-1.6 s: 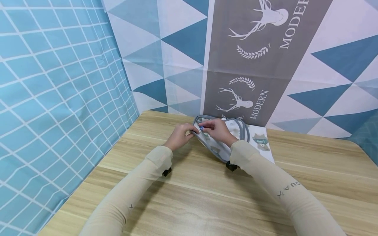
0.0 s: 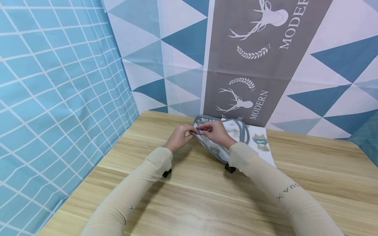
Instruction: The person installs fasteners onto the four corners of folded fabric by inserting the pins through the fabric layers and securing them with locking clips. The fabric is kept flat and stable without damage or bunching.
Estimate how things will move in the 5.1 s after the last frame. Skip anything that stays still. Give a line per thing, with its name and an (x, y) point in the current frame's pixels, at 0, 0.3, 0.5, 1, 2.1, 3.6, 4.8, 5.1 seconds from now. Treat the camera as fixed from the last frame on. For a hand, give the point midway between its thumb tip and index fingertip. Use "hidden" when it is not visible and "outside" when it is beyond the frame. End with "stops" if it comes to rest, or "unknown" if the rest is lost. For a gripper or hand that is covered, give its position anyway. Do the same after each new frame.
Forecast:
small blue fastener clip: (200, 131) (198, 133) (194, 138) (191, 145) hidden (191, 147) hidden hidden
left hand: (194, 135) (192, 136) (188, 139) (183, 148) (220, 123) (186, 143) (224, 123) (227, 123)
right hand: (195, 131) (195, 132) (204, 131) (237, 129) (253, 144) stops

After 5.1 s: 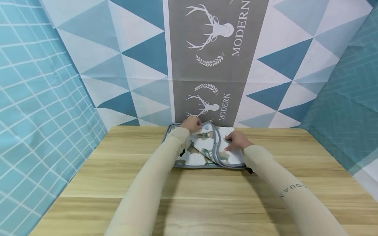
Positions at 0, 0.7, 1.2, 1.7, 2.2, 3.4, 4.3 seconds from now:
left hand: (197, 127) (165, 139) (168, 139) (191, 126) (201, 127) (161, 142) (155, 152)

